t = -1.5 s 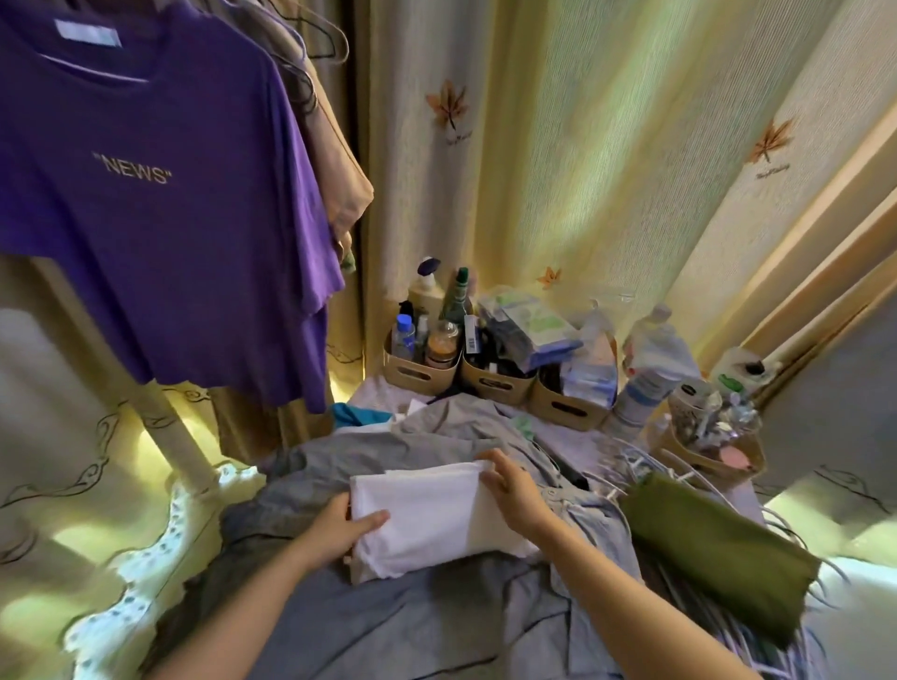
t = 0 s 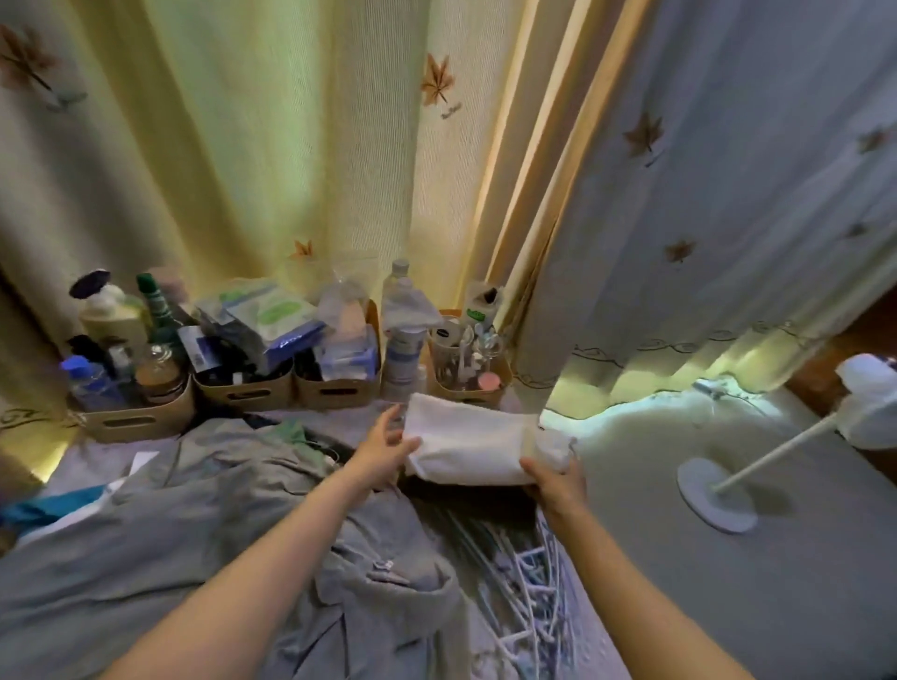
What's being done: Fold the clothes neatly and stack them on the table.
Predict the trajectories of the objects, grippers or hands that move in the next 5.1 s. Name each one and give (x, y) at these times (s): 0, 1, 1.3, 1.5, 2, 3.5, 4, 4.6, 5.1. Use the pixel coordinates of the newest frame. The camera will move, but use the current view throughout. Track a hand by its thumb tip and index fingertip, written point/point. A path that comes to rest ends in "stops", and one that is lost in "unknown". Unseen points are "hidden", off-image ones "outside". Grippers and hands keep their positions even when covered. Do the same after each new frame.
folded plain white garment: (479, 443) (473, 480) (473, 480) (473, 480) (473, 480) (473, 480) hidden hidden hidden
gray collared shirt: (196, 547) (234, 602) (218, 617) (206, 612) (52, 585) (166, 364) (156, 304) (108, 191) (214, 331)
left hand: (419, 436)/(401, 412) (317, 471)/(314, 467) (178, 411)/(177, 389) (92, 447)/(175, 403) outside outside unknown
right hand: (517, 460)/(549, 446) (366, 550)/(389, 514) (379, 476)/(371, 477) (358, 394)/(345, 392) (195, 361)/(218, 348) outside outside outside outside/(251, 12)

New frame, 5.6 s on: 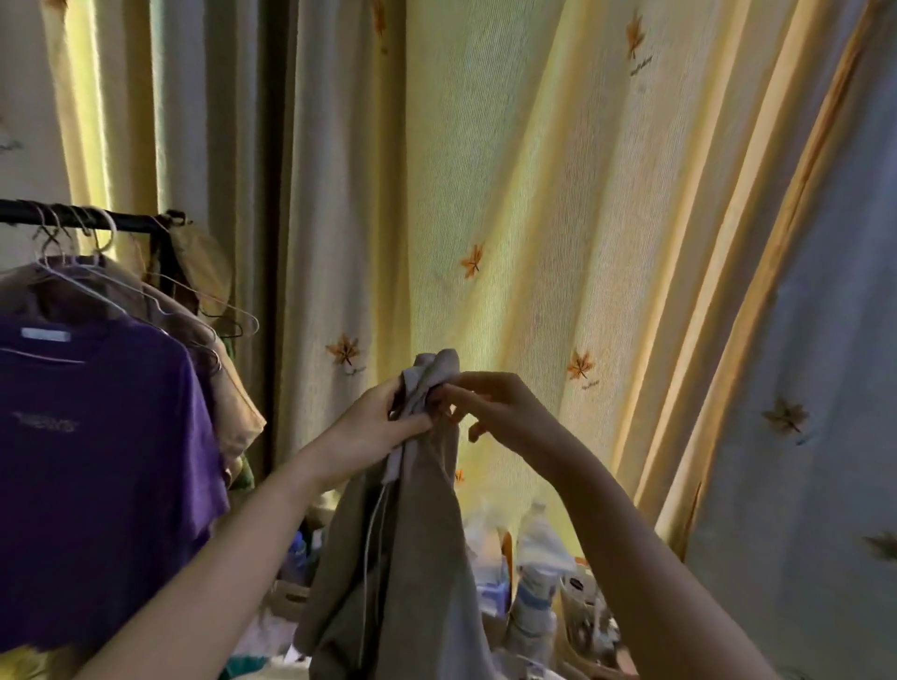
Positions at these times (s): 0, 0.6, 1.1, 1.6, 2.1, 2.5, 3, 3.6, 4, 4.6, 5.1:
gray collared shirt: (404, 575) (451, 502) (465, 502) (501, 498) (490, 468) (464, 471) (427, 469) (419, 481) (416, 503) (381, 518) (307, 451)
left hand: (440, 413)/(449, 391) (418, 384)/(405, 343) (463, 352)/(449, 338) (445, 490)/(444, 498) (385, 475)/(381, 458) (298, 386)/(289, 386) (230, 357)/(255, 309) (242, 412)/(268, 382) (265, 436)/(334, 455) (285, 489)/(287, 443) (204, 443)/(199, 429)
right hand: (442, 386)/(431, 394) (464, 260)/(468, 256) (439, 278)/(455, 272) (528, 287)/(511, 271) (571, 253)/(570, 248) (570, 262)/(555, 272) (572, 270)/(565, 278) (527, 290)/(510, 283) (547, 291)/(539, 281) (528, 303)/(517, 301) (473, 276)/(450, 267)

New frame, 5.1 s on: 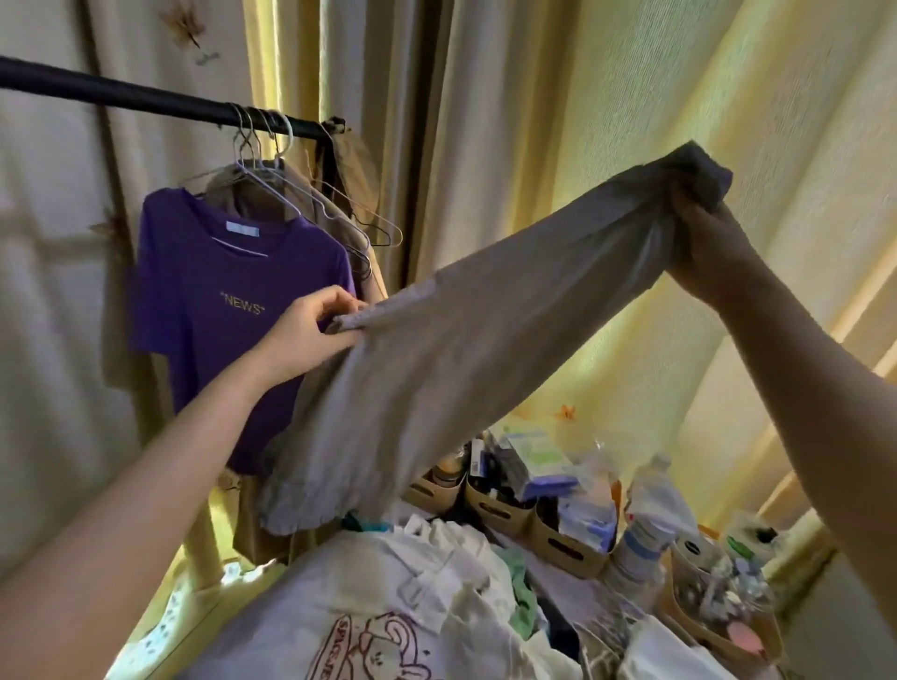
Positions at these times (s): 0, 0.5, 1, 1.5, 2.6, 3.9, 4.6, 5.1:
gray collared shirt: (455, 358) (500, 670) (456, 668) outside (350, 498) (340, 630) (602, 576) outside
left hand: (366, 336)/(363, 322) outside outside outside (287, 416)/(284, 391) (280, 627)/(263, 641) (531, 564)/(527, 539) (628, 679)/(644, 655)
right hand: (665, 185)/(637, 174) (623, 497)/(607, 496) (450, 533)/(451, 484) outside/(483, 632) (436, 397)/(439, 399) (407, 602)/(443, 614) (686, 611)/(689, 622) outside

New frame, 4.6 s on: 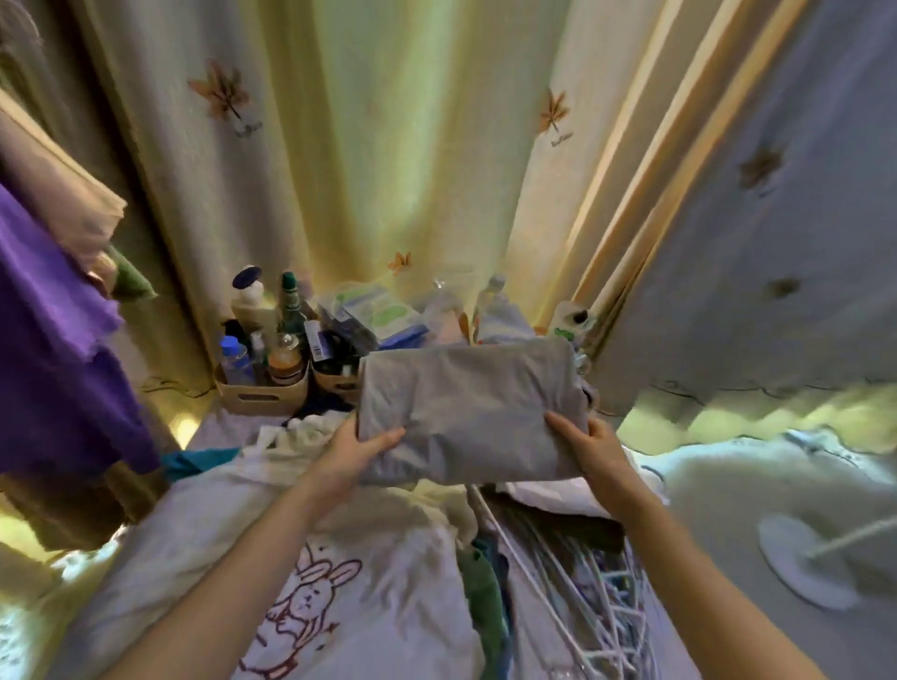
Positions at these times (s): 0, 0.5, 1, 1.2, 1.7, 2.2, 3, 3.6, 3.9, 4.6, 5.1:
gray collared shirt: (469, 412) (603, 469) (589, 480) stops
white T-shirt with red bunny print: (308, 596) (308, 596) (308, 596) (285, 604) (277, 600) (266, 609) outside (156, 581) (17, 448) (309, 291) (336, 304)
left hand: (401, 432)/(391, 409) (504, 477)/(513, 451) (368, 560)/(380, 536) (350, 575)/(360, 553) (371, 555)/(384, 534) (374, 602)/(384, 552) outside/(291, 645) (143, 291)/(145, 286) outside outside outside
right hand: (542, 412)/(545, 417) (647, 489)/(677, 497) (445, 487)/(447, 477) (412, 530)/(416, 505) (398, 607)/(410, 573) (414, 621)/(414, 608) (341, 612)/(338, 600) (421, 373)/(424, 371) (501, 187)/(508, 202) outside/(494, 5) outside

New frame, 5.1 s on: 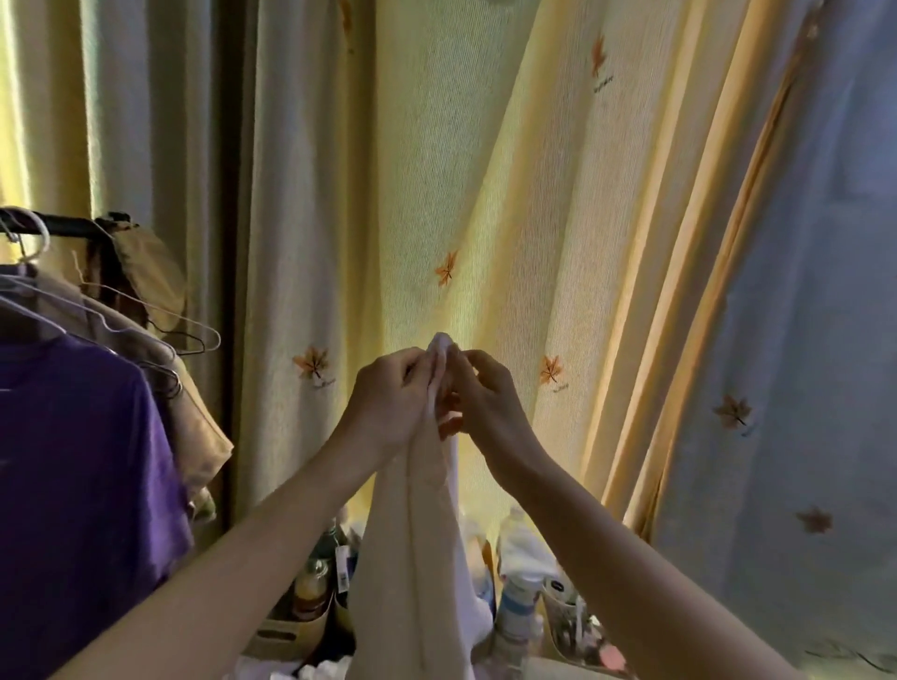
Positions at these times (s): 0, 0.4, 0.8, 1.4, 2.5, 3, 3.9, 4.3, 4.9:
white T-shirt with red bunny print: (413, 561) (413, 550) (422, 493) (467, 452) (431, 492) (401, 541) (291, 506) outside outside
left hand: (436, 341)/(450, 370) (447, 357)/(449, 348) (411, 341)/(391, 351) (314, 333)/(328, 332) (289, 456)/(304, 420) (310, 456)/(317, 442) (180, 556)/(186, 518) outside outside
right hand: (442, 350)/(432, 369) (432, 357)/(432, 372) (425, 277)/(463, 302) (516, 230)/(519, 258) (499, 288)/(501, 316) (495, 336)/(503, 347) (383, 333)/(376, 338) outside outside

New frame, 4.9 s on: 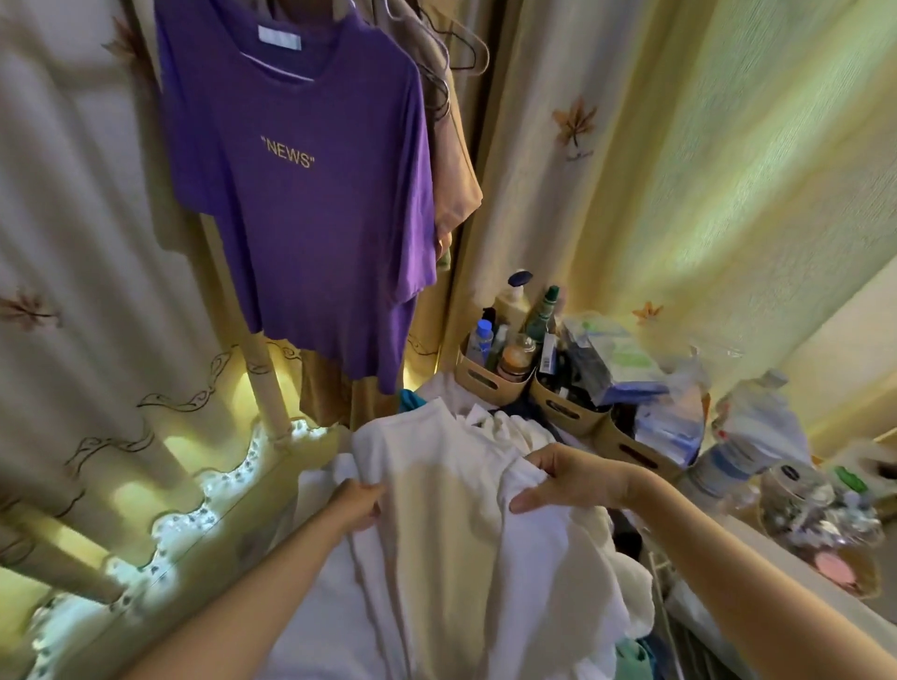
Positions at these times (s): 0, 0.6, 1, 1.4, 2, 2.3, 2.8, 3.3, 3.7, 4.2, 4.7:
white T-shirt with red bunny print: (462, 561) (453, 538) (444, 546) (440, 540) (439, 529) (441, 531) (437, 535) (431, 511) (418, 524) (402, 509) (401, 510)
left hand: (384, 487)/(380, 503) (389, 464)/(383, 458) (344, 500)/(319, 476) (398, 636)/(414, 612) (431, 592)/(412, 592) (424, 537)/(424, 549) (374, 485)/(366, 477) (459, 618)/(457, 560) (384, 556)/(380, 555) (355, 492)/(329, 475) (352, 487)/(353, 444)
right hand: (507, 503)/(510, 499) (498, 504)/(496, 500) (490, 505)/(489, 503) (480, 490)/(481, 487) (502, 519)/(508, 504) (513, 536)/(514, 536) (516, 538)/(524, 544) (519, 590)/(498, 534) (490, 541)/(506, 534) (452, 499)/(477, 498) (460, 493)/(481, 491)

